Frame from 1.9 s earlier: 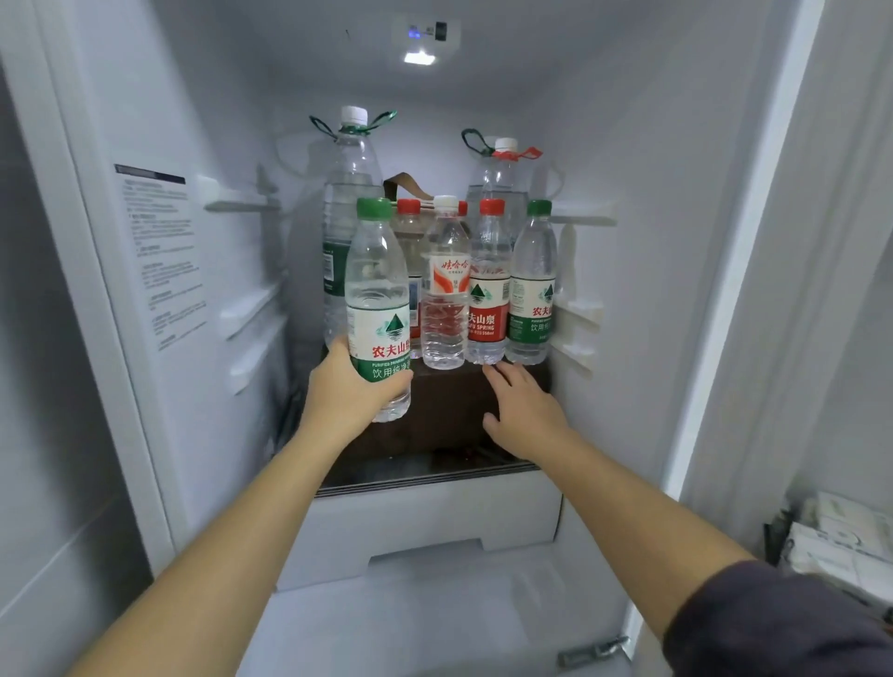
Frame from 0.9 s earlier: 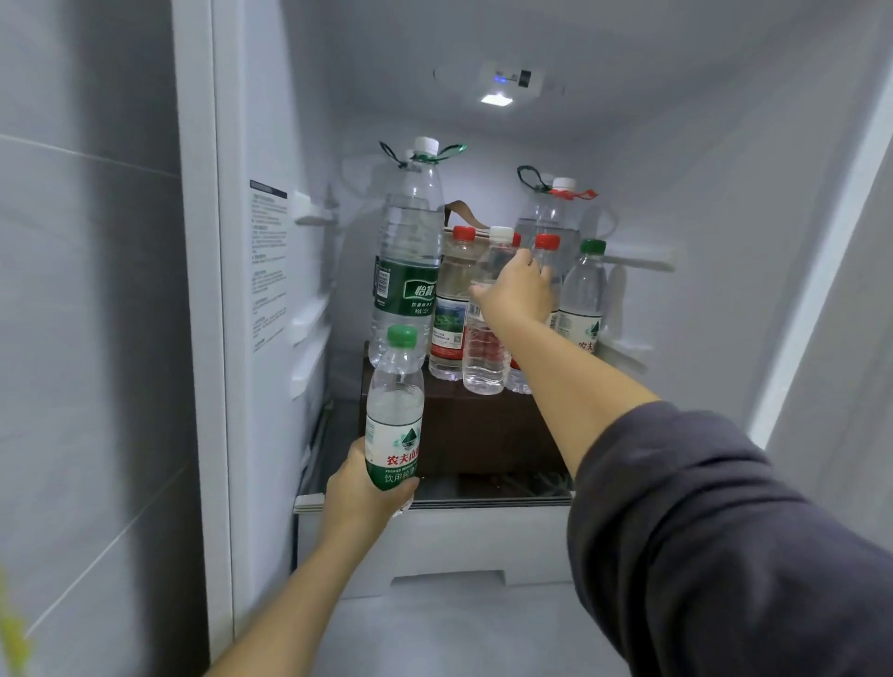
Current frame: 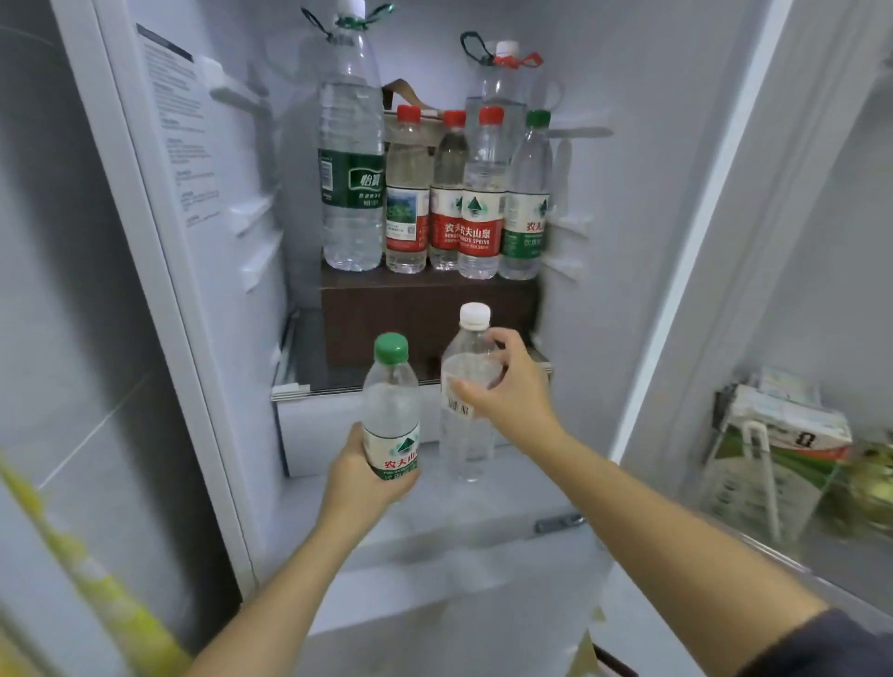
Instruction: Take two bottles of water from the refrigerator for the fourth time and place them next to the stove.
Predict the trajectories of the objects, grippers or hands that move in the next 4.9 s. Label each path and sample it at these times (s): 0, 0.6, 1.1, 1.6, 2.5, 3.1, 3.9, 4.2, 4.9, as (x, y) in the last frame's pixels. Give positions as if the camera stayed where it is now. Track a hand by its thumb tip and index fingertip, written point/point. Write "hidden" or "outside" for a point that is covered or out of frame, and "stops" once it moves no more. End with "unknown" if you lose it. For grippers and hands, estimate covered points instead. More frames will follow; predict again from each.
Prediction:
green-capped water bottle: (391, 419) (406, 441) (404, 442) (403, 439) outside hidden hidden hidden hidden
white-capped water bottle with red and white label: (470, 392) (474, 434) (475, 437) (475, 436) outside hidden hidden hidden hidden
left hand: (422, 473)/(387, 440) (429, 496)/(400, 466) (429, 496)/(395, 452) (424, 498)/(402, 459) outside unknown
right hand: (449, 379)/(480, 337) (455, 437)/(483, 387) (450, 481)/(476, 437) (447, 496)/(461, 451) outside unknown

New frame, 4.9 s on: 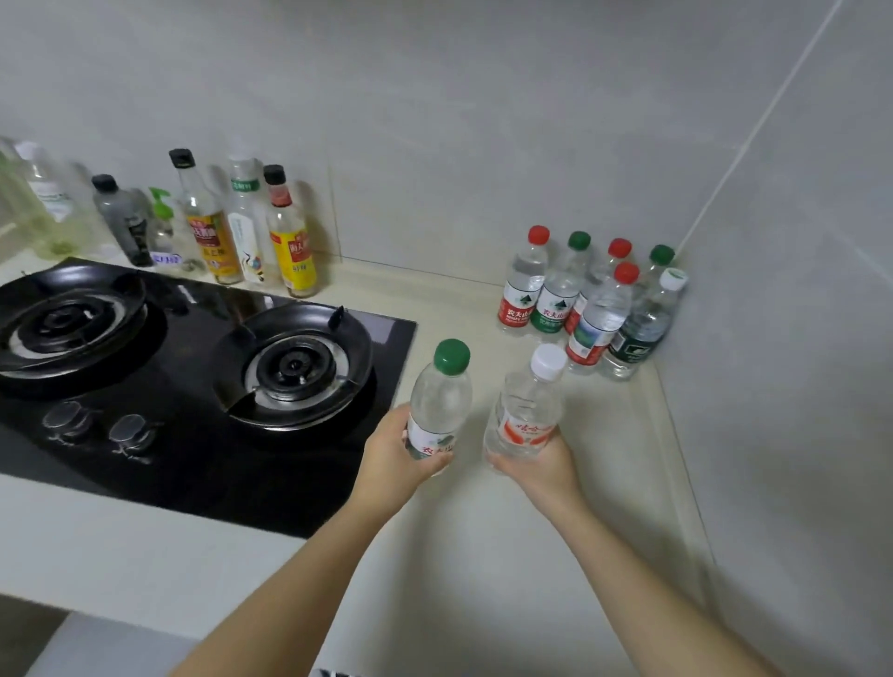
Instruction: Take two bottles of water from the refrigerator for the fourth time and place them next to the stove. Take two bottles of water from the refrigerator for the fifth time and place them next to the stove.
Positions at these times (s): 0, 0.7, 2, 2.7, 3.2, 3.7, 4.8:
green-capped water bottle: (438, 405) (459, 388) (526, 300) (524, 303) (521, 304) (521, 304) hidden
white-capped water bottle with red and white label: (527, 410) (536, 405) (567, 310) (567, 311) (562, 309) (562, 309) hidden
left hand: (452, 457)/(437, 416) (466, 440)/(455, 403) (528, 348)/(507, 322) (522, 349)/(508, 306) (470, 382)/(445, 319) (205, 559)/(121, 489) unknown
right hand: (482, 454)/(504, 425) (496, 444)/(531, 428) (535, 348)/(546, 362) (539, 351)/(546, 362) (514, 376)/(535, 351) (289, 498)/(290, 395) unknown

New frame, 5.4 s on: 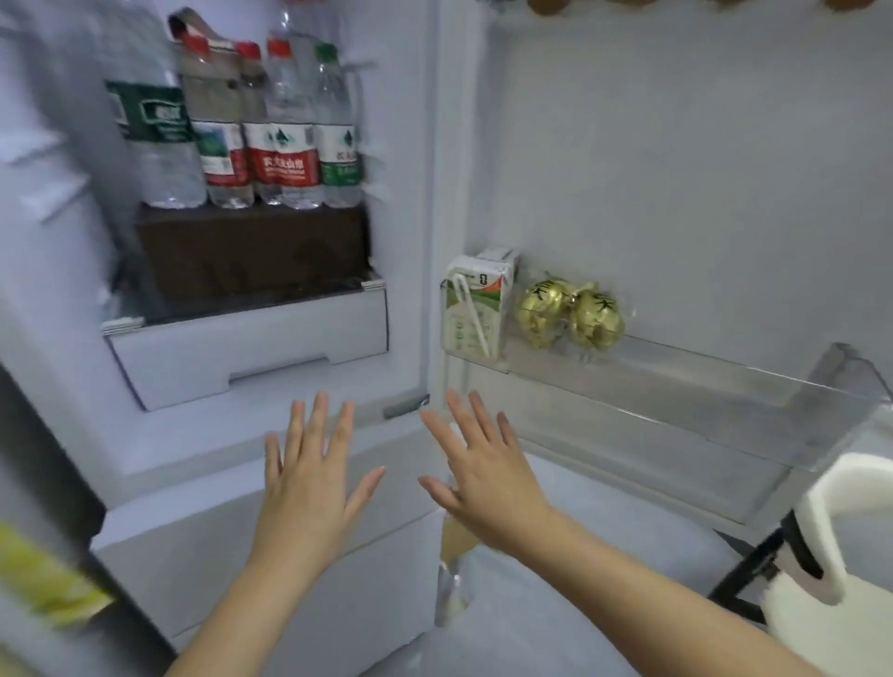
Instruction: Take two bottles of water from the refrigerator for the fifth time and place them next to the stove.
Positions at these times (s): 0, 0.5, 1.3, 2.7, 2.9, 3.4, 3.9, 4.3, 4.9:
red-capped water bottle with red and white label: (292, 128) (292, 128) (292, 125) (224, 126) (224, 126) (228, 127) (232, 125) (252, 156) (597, 296)
green-capped water bottle: (336, 130) (336, 130) (336, 130) (337, 134) (333, 134) (327, 137) (328, 138) (379, 140) outside
left hand: (378, 461)/(342, 407) (258, 318)/(216, 266) (311, 157)/(282, 139) (262, 165)/(216, 142) (263, 163)/(215, 143) (266, 166)/(225, 156) (278, 169)/(243, 150) (316, 221)/(272, 186) (627, 411)/(585, 348)
right hand: (422, 471)/(424, 405) (305, 326)/(315, 278) (328, 227)/(326, 194) (322, 115)/(362, 87) (307, 117)/(343, 102) (304, 175)/(328, 155) (302, 182)/(336, 158) (344, 216)/(378, 180) (751, 438)/(847, 383)

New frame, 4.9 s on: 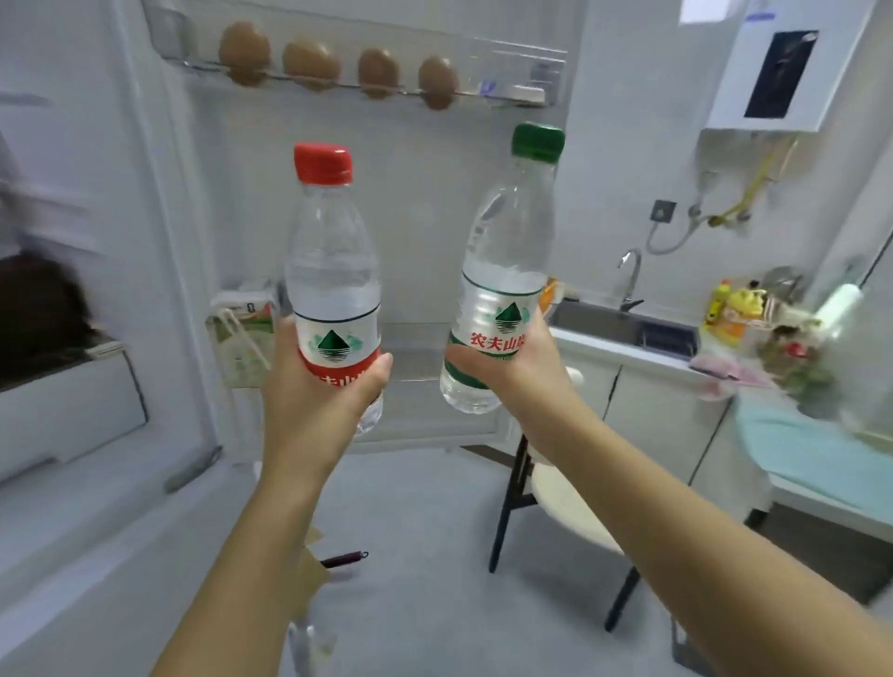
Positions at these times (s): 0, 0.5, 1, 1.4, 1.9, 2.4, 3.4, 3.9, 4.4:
red-capped water bottle with red and white label: (335, 293) (685, 337) outside outside hidden hidden hidden hidden hidden
green-capped water bottle: (501, 272) (807, 382) outside outside hidden hidden hidden hidden hidden
left hand: (380, 365)/(341, 332) (702, 410)/(662, 360) outside outside unknown
right hand: (446, 353)/(478, 310) (736, 437)/(766, 406) outside outside unknown

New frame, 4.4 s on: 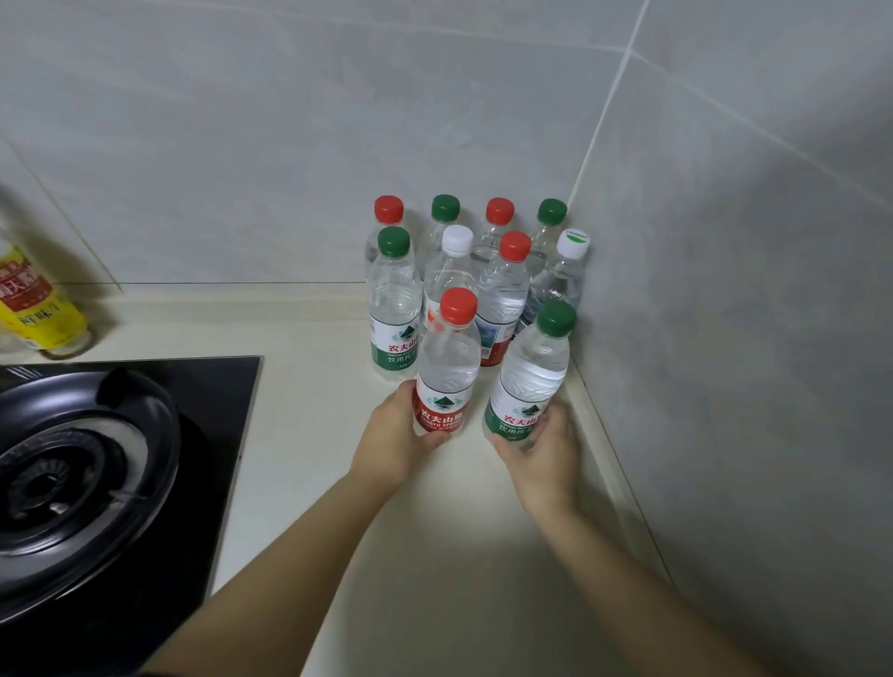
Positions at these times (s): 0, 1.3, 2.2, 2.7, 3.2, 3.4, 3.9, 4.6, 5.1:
red-capped water bottle with red and white label: (448, 367) (505, 347) (506, 354) (507, 351) (504, 347) (501, 344) (495, 355) stops
green-capped water bottle: (529, 377) (562, 346) (565, 348) (569, 345) (568, 346) (569, 347) (565, 351) (567, 447) hidden
left hand: (454, 434)/(429, 387) (505, 410)/(476, 369) (519, 342)/(529, 288) (520, 341)/(528, 287) (508, 397)/(480, 370) (506, 396)/(476, 372) (492, 415)/(454, 353) outside unknown
right hand: (486, 433)/(529, 416) (545, 410)/(562, 390) (585, 327)/(573, 295) (566, 291)/(570, 299) (592, 316)/(577, 296) (589, 313)/(575, 292) (580, 328)/(572, 261) (192, 645)/(225, 468) unknown

